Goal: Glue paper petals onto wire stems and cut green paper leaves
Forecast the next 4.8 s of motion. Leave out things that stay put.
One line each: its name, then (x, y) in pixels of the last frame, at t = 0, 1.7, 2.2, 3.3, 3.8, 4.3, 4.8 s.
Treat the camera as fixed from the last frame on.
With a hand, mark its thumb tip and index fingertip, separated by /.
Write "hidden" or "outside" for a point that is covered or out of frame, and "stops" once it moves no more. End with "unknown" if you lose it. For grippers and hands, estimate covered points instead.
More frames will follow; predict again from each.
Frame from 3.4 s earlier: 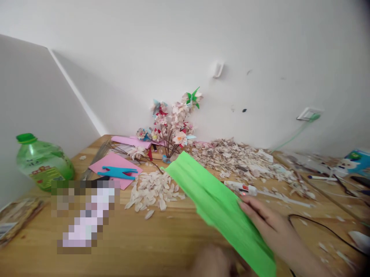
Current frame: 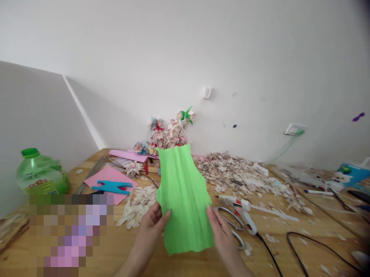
green crepe paper sheet: (184, 200) (119, 180) (99, 194) stops
left hand: (174, 210)/(173, 202) (128, 189)/(121, 179) (104, 195)/(106, 192) stops
right hand: (208, 207)/(201, 204) (161, 193)/(162, 192) (142, 174)/(145, 170) unknown

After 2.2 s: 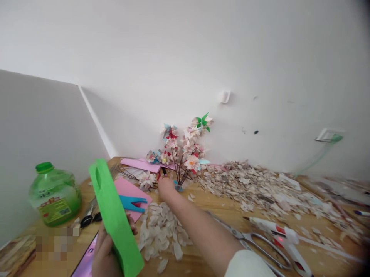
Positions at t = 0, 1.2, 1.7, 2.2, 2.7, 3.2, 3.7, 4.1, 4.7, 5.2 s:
green crepe paper sheet: (116, 219) (117, 219) (116, 219) (116, 220) (116, 221) (117, 222) (117, 221) (117, 221) (109, 209) (114, 178)
white petal flower on a brown stem: (147, 181) (147, 181) (147, 181) (147, 181) (140, 180) (144, 176) (145, 178) (148, 181) (144, 173) (142, 162)
bunch of thin bare brown stems: (130, 176) (130, 176) (130, 176) (130, 176) (130, 176) (130, 176) (130, 176) (130, 176) (131, 176) (133, 169)
left hand: (121, 221)/(122, 215) (123, 222)/(123, 217) (123, 222)/(122, 215) (121, 222)/(121, 216) (122, 223)/(122, 216) (123, 222)/(123, 216) (123, 222)/(123, 217) (121, 223)/(123, 217) (110, 203)/(111, 194) (118, 174)/(125, 171)

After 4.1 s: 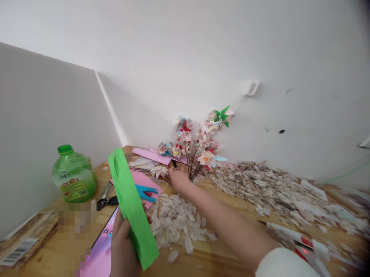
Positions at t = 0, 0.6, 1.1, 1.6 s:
green crepe paper sheet: (133, 208) (125, 196) (129, 165) (142, 161)
white petal flower on a brown stem: (160, 172) (156, 163) (156, 152) (157, 152)
bunch of thin bare brown stems: (143, 168) (145, 164) (153, 154) (163, 153)
left hand: (137, 211)/(138, 205) (125, 189)/(127, 181) (132, 162)/(139, 160) (146, 157)/(149, 157)
right hand: (169, 180)/(170, 174) (168, 171)/(170, 165) (170, 166)/(168, 157) (168, 168)/(168, 159)

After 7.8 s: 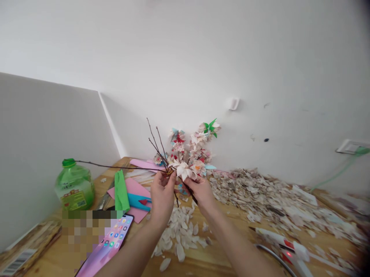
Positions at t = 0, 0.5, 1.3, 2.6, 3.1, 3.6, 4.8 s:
white petal flower on a brown stem: (183, 170) (182, 170) (211, 160) (215, 153) (223, 167) (197, 184) (199, 179)
bunch of thin bare brown stems: (164, 164) (163, 164) (114, 154) (140, 175) stops
left hand: (176, 173)/(173, 172) (175, 172)/(171, 174) (125, 156)/(123, 156) (170, 164)/(169, 166) (182, 175)/(179, 170) (199, 194)/(186, 185) (196, 216)/(200, 196)
right hand: (182, 176)/(182, 180) (181, 176)/(181, 177) (211, 164)/(213, 168) (211, 159)/(212, 163) (219, 173)/(219, 178) (204, 192)/(204, 196) (207, 197)/(208, 204)

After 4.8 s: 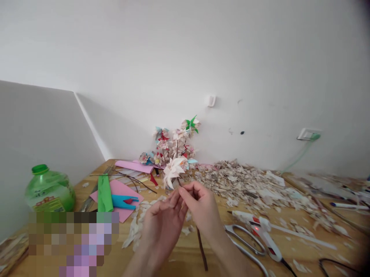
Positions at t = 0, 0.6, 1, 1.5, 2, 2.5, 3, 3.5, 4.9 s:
white petal flower on a brown stem: (175, 172) (175, 176) (174, 177) (171, 180) (171, 181) (172, 177) (171, 181) (171, 183) (173, 177)
left hand: (171, 206)/(176, 188) (170, 197)/(176, 174) (173, 200)/(177, 173) (172, 203)/(176, 173) (171, 205)/(176, 175) (168, 206)/(171, 180) (167, 208)/(161, 184) (168, 211)/(159, 187) (170, 211)/(174, 178)
right hand: (180, 188)/(182, 194) (183, 191)/(185, 200) (183, 192)/(186, 201) (183, 197)/(186, 206) (183, 197)/(189, 206) (180, 194)/(183, 201) (178, 193)/(181, 198) (177, 193)/(180, 199) (183, 191)/(186, 201)

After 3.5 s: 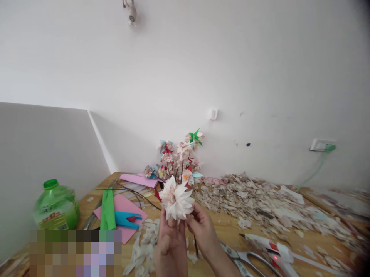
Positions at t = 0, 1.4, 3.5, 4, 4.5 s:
white petal flower on a brown stem: (176, 199) (177, 193) (181, 208) (180, 211) (178, 211)
white hot glue gun: (276, 252) (276, 252) (279, 256) (261, 231) (213, 214)
left hand: (172, 232)/(163, 204) (174, 232)/(179, 195) (183, 231)/(183, 224) (186, 231)/(186, 227) (184, 230)/(183, 228)
right hand: (182, 212)/(185, 218) (188, 209)/(192, 220) outside/(291, 266) (252, 237)/(263, 254) (211, 219)/(218, 235)

